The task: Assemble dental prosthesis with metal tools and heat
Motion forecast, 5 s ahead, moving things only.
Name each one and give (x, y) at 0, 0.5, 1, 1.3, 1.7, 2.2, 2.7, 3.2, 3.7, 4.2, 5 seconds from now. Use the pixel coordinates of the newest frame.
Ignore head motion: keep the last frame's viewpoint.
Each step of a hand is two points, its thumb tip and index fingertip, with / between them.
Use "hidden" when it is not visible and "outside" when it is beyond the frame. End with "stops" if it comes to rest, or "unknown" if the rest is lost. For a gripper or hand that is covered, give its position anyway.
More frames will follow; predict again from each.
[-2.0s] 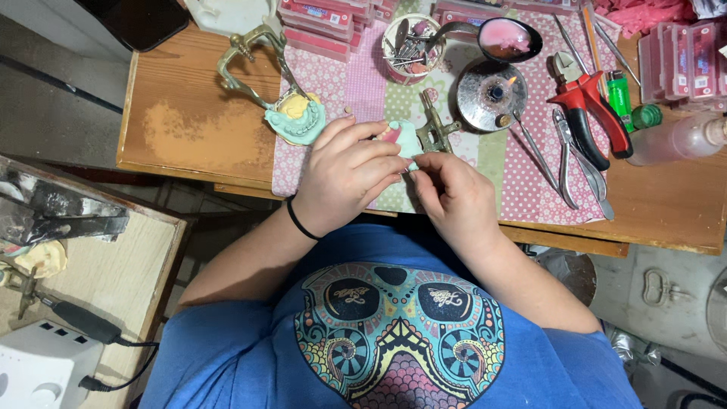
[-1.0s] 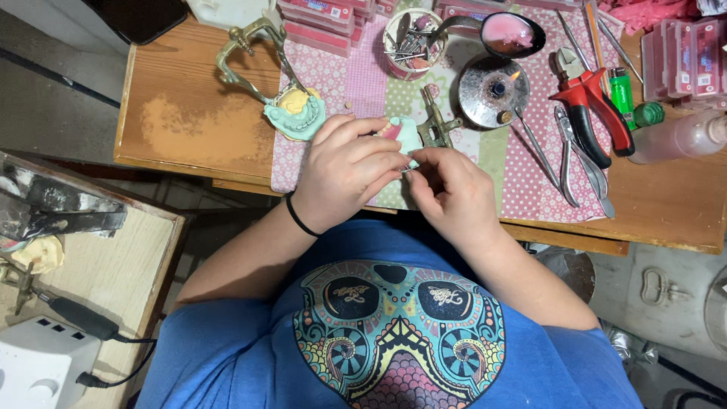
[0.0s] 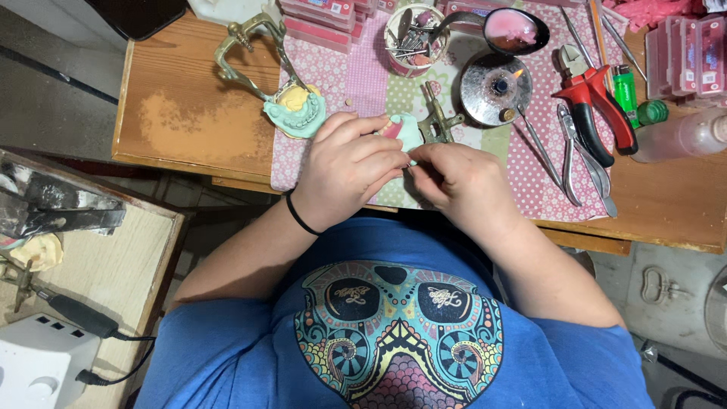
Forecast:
left hand: (408, 166)/(406, 159) (407, 165)/(406, 158) (414, 162)/(407, 155) (413, 162)/(407, 158) (413, 161)/(407, 160) (411, 161)/(404, 159) (413, 162)/(404, 160) (411, 162)/(403, 160) (411, 164)/(402, 161) (412, 168)/(409, 144) (339, 93)/(344, 99)
right hand: (413, 166)/(413, 156) (417, 165)/(416, 154) (424, 160)/(422, 147) (421, 162)/(419, 148) (420, 162)/(420, 148) (420, 161)/(421, 148) (419, 161)/(422, 147) (419, 161)/(421, 148) (420, 159)/(422, 149) (425, 158)/(421, 148) (440, 155)/(438, 134)

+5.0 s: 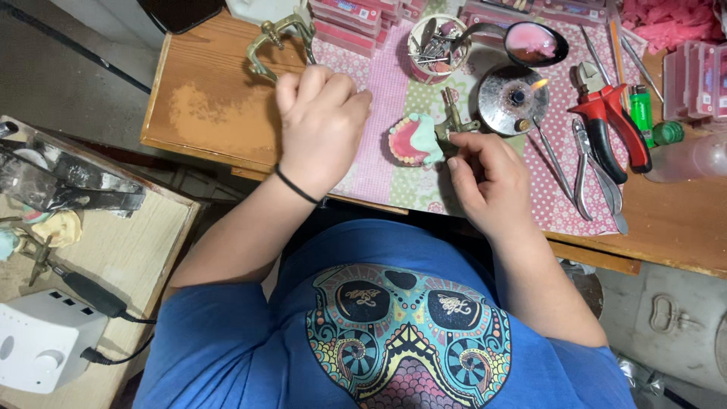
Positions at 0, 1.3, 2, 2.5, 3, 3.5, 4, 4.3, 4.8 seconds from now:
small ivory artificial tooth: hidden (438, 159) (435, 171) (434, 171) (440, 179) (438, 185) (435, 176) (396, 156) (400, 161)
left hand: (362, 94)/(367, 100) (437, 161)/(441, 154) (438, 173)/(440, 162) (439, 174)/(444, 164) (444, 181)/(449, 171) (438, 180)/(447, 176) (435, 176)/(442, 165) (396, 156)/(402, 150) (402, 159)/(406, 154)
right hand: (455, 160)/(454, 141) (438, 161)/(431, 156) (439, 171)/(435, 173) (437, 167)/(435, 168) (440, 177)/(437, 175) (438, 180)/(436, 184) (452, 184)/(449, 187) (616, 95)/(599, 108) (571, 42)/(566, 37)

